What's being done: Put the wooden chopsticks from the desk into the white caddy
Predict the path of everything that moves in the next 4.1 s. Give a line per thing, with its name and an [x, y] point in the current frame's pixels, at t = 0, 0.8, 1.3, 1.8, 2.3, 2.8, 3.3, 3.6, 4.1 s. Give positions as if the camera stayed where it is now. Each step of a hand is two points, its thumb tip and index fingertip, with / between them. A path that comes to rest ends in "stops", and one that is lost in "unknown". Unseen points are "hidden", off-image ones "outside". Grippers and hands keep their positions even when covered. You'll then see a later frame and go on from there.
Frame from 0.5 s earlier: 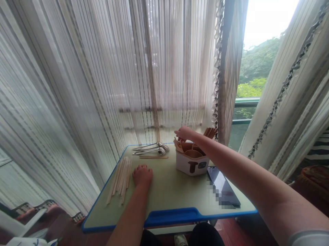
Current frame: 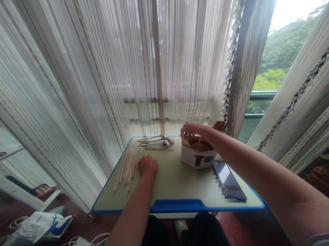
thin wooden chopstick: [158, 150] [155, 149] [155, 147] [190, 117] [205, 134] [189, 127] [184, 129] [183, 137] hidden
right hand: [182, 131]/[183, 135] [164, 151]/[162, 150] [164, 149]/[162, 149] [199, 111]/[188, 114] [212, 111]/[196, 123] [192, 115]/[186, 122] [183, 117]/[182, 126] [178, 125]/[177, 126] [166, 151]/[165, 151]

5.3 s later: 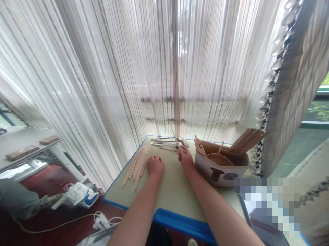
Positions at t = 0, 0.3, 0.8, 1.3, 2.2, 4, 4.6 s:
thin wooden chopstick: [178, 146] [172, 148] [174, 150] [176, 147] [185, 133] hidden hidden
right hand: [180, 149]/[179, 146] [170, 155]/[170, 152] [173, 157]/[176, 148] [174, 154]/[175, 148] [202, 132]/[185, 135] [180, 156]/[179, 152] [180, 157]/[179, 158]

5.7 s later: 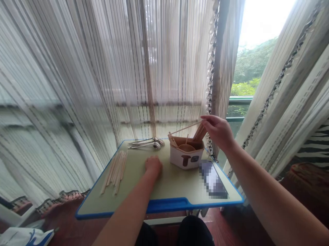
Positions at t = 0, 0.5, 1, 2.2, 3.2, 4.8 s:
white caddy: [186, 154] [186, 154] [186, 154] [186, 154] [186, 154] [178, 158]
thin wooden chopstick: [186, 127] [188, 131] [178, 134] [174, 139] hidden hidden
left hand: [158, 162]/[156, 160] [160, 159]/[157, 157] [160, 159]/[157, 156] [160, 159]/[156, 156] [160, 159]/[157, 156] [172, 167]/[169, 158]
right hand: [203, 120]/[201, 118] [201, 121]/[197, 119] [180, 124]/[177, 125] [177, 133]/[174, 132] [168, 139]/[171, 129] [182, 139]/[182, 136]

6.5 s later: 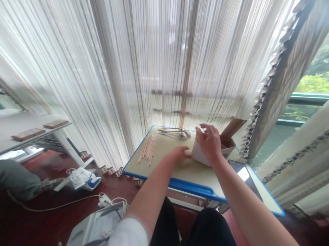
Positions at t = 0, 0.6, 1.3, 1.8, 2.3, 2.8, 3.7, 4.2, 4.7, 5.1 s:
wrapped pair of wooden chopsticks: hidden [152, 147] [163, 142] [188, 143] [207, 145] [233, 124] [226, 134] [241, 128] [236, 133] [231, 139]
left hand: [191, 157]/[189, 149] [144, 148]/[144, 145] [145, 148]/[145, 146] [174, 143]/[174, 142] [190, 153]/[190, 151] [187, 151]/[189, 147] [190, 147]/[190, 147] [190, 148]/[191, 148] [193, 155]/[197, 150] [193, 163]/[199, 153]
right hand: [202, 132]/[200, 125] [151, 158]/[150, 155] [164, 150]/[164, 148] [191, 157]/[193, 147] [211, 157]/[215, 147] [235, 131]/[233, 131] [237, 132]/[234, 124] [245, 128]/[236, 126] [240, 130]/[233, 130] [236, 134]/[234, 134]

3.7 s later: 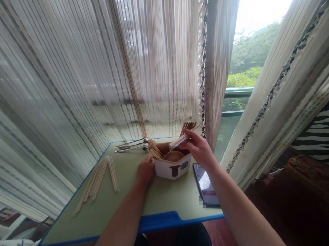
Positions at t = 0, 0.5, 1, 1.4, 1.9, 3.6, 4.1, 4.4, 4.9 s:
white caddy: [172, 163] [172, 163] [174, 164] [174, 165] [168, 165] [159, 170] stops
wrapped pair of wooden chopsticks: [182, 139] [192, 132] [192, 136] [190, 141] [189, 139] [159, 153] [161, 152] [161, 152] hidden
wrapped pair of wooden chopsticks: [113, 174] [113, 174] [113, 174] [113, 174] [113, 174] [113, 174] [114, 173] [119, 176] [148, 141]
left hand: [152, 161]/[153, 161] [152, 163]/[154, 163] [156, 171]/[159, 163] [157, 182]/[162, 166] [157, 176]/[158, 159] [147, 175]/[148, 162] [89, 192]/[86, 186] [91, 192]/[90, 187] [124, 176]/[122, 171]
right hand: [184, 141]/[182, 131] [187, 137]/[181, 134] [188, 137]/[185, 136] [188, 139]/[188, 139] [185, 145]/[184, 144] [151, 165]/[151, 156] [111, 195]/[113, 189] [124, 186]/[125, 186] [164, 164]/[162, 158]

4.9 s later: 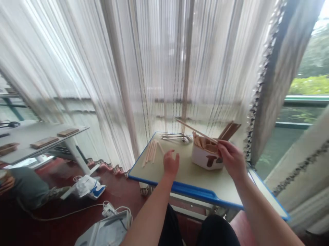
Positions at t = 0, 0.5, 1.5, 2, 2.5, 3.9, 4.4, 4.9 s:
wrapped pair of wooden chopsticks: [198, 132] [239, 146] [230, 148] [244, 152] [213, 182] [211, 137] [204, 143] [201, 142]
right hand: [218, 146]/[214, 143] [278, 148]/[272, 145] [251, 144]/[246, 141] [279, 154]/[278, 153] [241, 187]/[238, 183] [213, 138]/[212, 137] [211, 139]/[209, 138] [205, 142]/[203, 142]

